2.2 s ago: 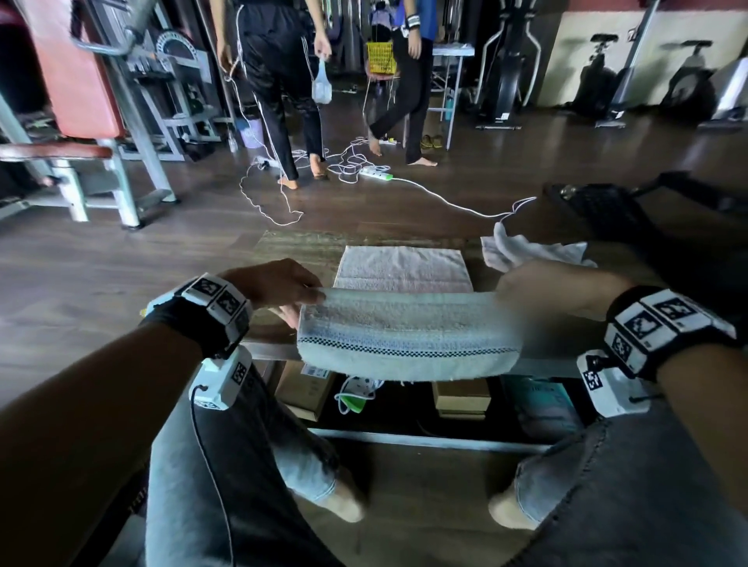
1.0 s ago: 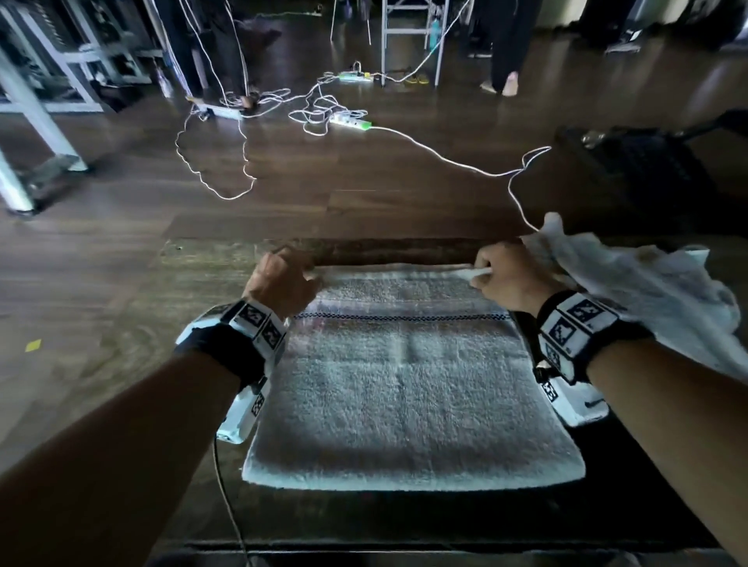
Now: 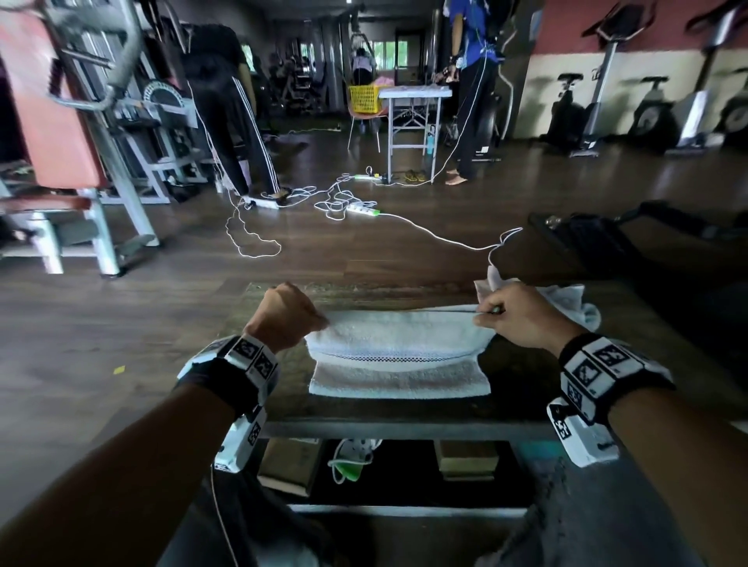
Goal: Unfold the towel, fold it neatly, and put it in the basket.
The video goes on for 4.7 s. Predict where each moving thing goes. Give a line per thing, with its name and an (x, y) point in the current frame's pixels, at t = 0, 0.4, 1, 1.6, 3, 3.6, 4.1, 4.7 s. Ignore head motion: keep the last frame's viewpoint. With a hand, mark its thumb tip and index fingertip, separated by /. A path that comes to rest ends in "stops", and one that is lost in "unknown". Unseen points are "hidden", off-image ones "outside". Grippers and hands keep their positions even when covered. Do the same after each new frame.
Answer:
white towel with checkered stripe: (400, 351) (399, 366) (415, 374) (427, 377) (429, 372) (428, 372) (424, 353) (418, 341)
left hand: (327, 324)/(320, 321) (322, 353)/(316, 355) (423, 355)/(418, 341) (452, 348)/(448, 341) (445, 334)/(443, 334) (451, 334)/(442, 337) (414, 327)/(400, 332) (339, 307)/(327, 304)
right hand: (474, 322)/(477, 323) (471, 336)/(471, 341) (460, 353)/(455, 349) (462, 342)/(456, 336) (459, 334)/(453, 328) (451, 330)/(448, 324) (476, 293)/(473, 290) (503, 262)/(500, 263)

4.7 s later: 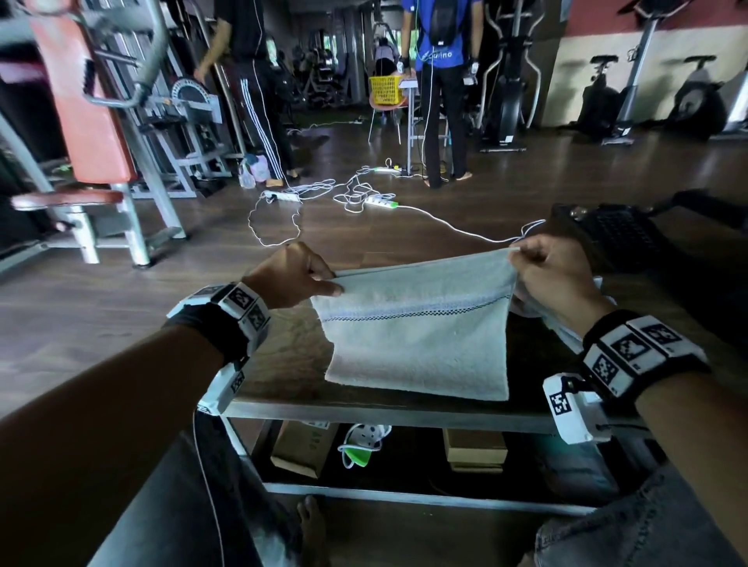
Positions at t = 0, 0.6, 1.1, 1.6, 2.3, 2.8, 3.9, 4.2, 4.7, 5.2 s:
white towel with checkered stripe: (418, 327) (419, 316) (404, 234) (403, 376) (404, 366) (397, 329) (402, 357) (399, 356) (399, 358) (401, 362)
left hand: (342, 292)/(330, 290) (332, 251)/(332, 252) (316, 193)/(315, 199) (326, 370)/(320, 375) (334, 339)/(330, 336) (329, 297)/(323, 298) (327, 368)/(314, 381) (351, 387)/(341, 362) (381, 355)/(376, 352) (380, 354)/(374, 329)
right hand: (507, 250)/(505, 251) (521, 240)/(518, 241) (512, 188)/(501, 183) (496, 369)/(492, 371) (465, 329)/(462, 332) (475, 298)/(471, 300) (481, 369)/(495, 381) (458, 376)/(453, 357) (422, 346)/(424, 343) (417, 353)/(425, 329)

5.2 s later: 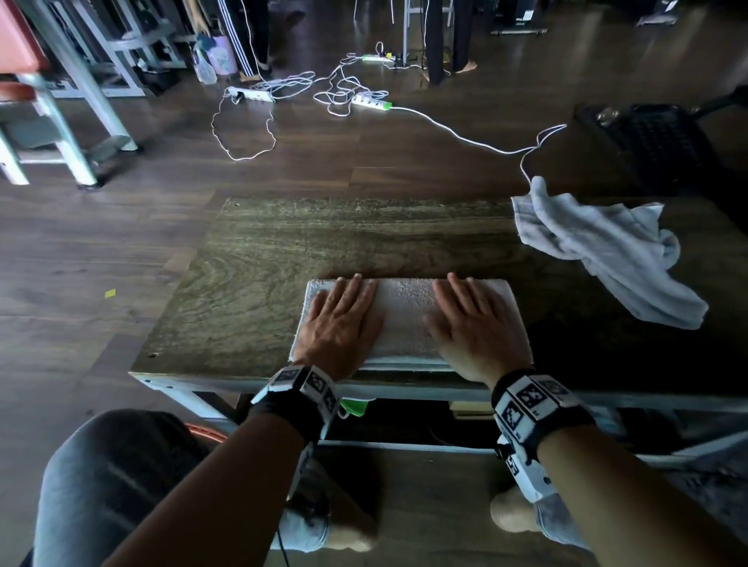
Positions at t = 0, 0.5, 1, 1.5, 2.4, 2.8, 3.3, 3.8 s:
white towel with checkered stripe: (407, 321) (407, 321) (406, 318) (409, 322) (441, 331) (440, 323) (410, 338) (392, 332)
left hand: (380, 315)/(371, 280) (345, 311)/(331, 281) (355, 314)/(331, 283) (366, 335)/(318, 317) (407, 332)/(405, 329) (413, 320)/(394, 299) (392, 309)/(389, 309) (420, 348)/(419, 334)
right hand: (428, 314)/(437, 279) (462, 309)/(475, 281) (416, 337)/(427, 321) (454, 347)/(436, 302) (458, 338)/(450, 331) (478, 314)/(496, 302) (449, 324)/(453, 327) (431, 346)/(436, 331)

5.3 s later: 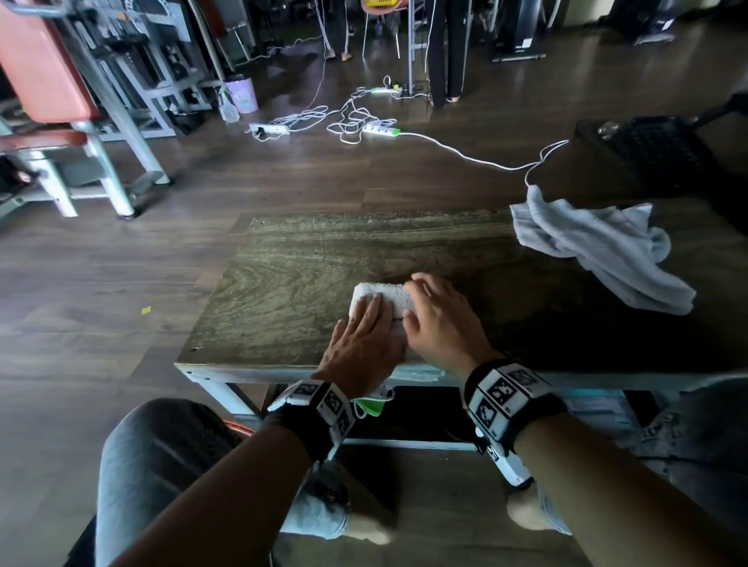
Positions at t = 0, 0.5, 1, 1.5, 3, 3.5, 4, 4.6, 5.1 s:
white towel with checkered stripe: (395, 321) (395, 324) (356, 321) (224, 326) (183, 510) (172, 511) (155, 520) hidden hidden
left hand: (399, 340)/(387, 301) (380, 320)/(348, 311) (348, 318)/(344, 314) (202, 309)/(213, 315) (171, 532)/(171, 522) (178, 516)/(169, 517) (129, 499)/(130, 495) (154, 334)/(155, 344) (397, 278)/(398, 285)
right hand: (407, 313)/(408, 292) (409, 321)/(419, 292) (388, 286)/(404, 301) (280, 269)/(295, 253) (200, 483)/(198, 477) (193, 494)/(195, 483) (136, 474)/(147, 469) (165, 314)/(175, 318) (480, 264)/(485, 278)

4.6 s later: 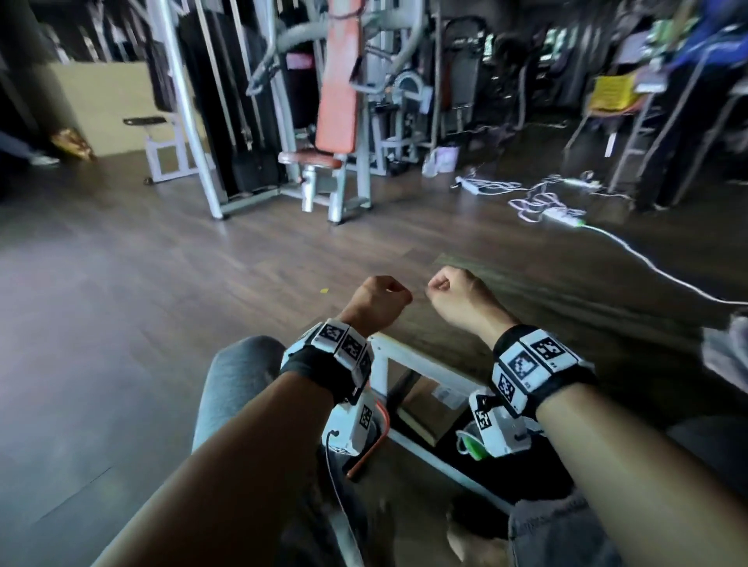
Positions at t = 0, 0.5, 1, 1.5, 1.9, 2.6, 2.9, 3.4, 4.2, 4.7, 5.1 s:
pinkish white towel with checkered stripe: (727, 353) (727, 353) outside (732, 384) (662, 386) (670, 391) (669, 404) (682, 372) (716, 377) (651, 359) (633, 372)
left hand: (411, 295)/(411, 301) (583, 331)/(580, 337) (648, 395)/(646, 402) (694, 390)/(669, 392) (630, 354)/(625, 354) (621, 310)/(619, 316) (630, 304)/(627, 290) (648, 306)/(629, 318) (733, 414)/(707, 337) (593, 254)/(597, 269) (586, 333)/(587, 314)
right hand: (426, 286)/(426, 291) (668, 349)/(670, 363) outside (679, 422)/(663, 423) (671, 423)/(663, 405) (657, 333)/(672, 342) (684, 353)/(684, 358) (730, 335)/outside (725, 310)/(727, 291) (686, 392)/(684, 391) (720, 424)/(712, 407)

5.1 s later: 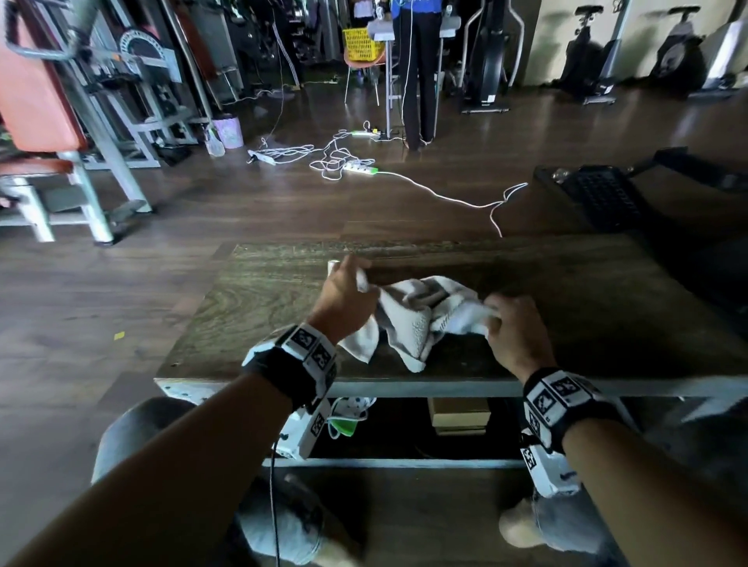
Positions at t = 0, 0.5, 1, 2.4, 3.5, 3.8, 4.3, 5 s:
pinkish white towel with checkered stripe: (415, 316) (430, 323) (428, 317) (386, 334) (390, 196) (378, 189) (393, 197) (389, 250)
left hand: (375, 290)/(371, 269) (456, 268)/(436, 273) (439, 248)/(417, 266) (350, 309)/(332, 315) (338, 169)/(334, 165) (327, 142)/(317, 151) (340, 169)/(327, 175) (318, 256)/(305, 257)
right hand: (489, 322)/(481, 310) (470, 252)/(472, 235) (436, 270)/(434, 263) (442, 317)/(446, 325) (457, 171)/(457, 175) (445, 165)/(451, 158) (458, 172)/(459, 167) (479, 256)/(487, 263)

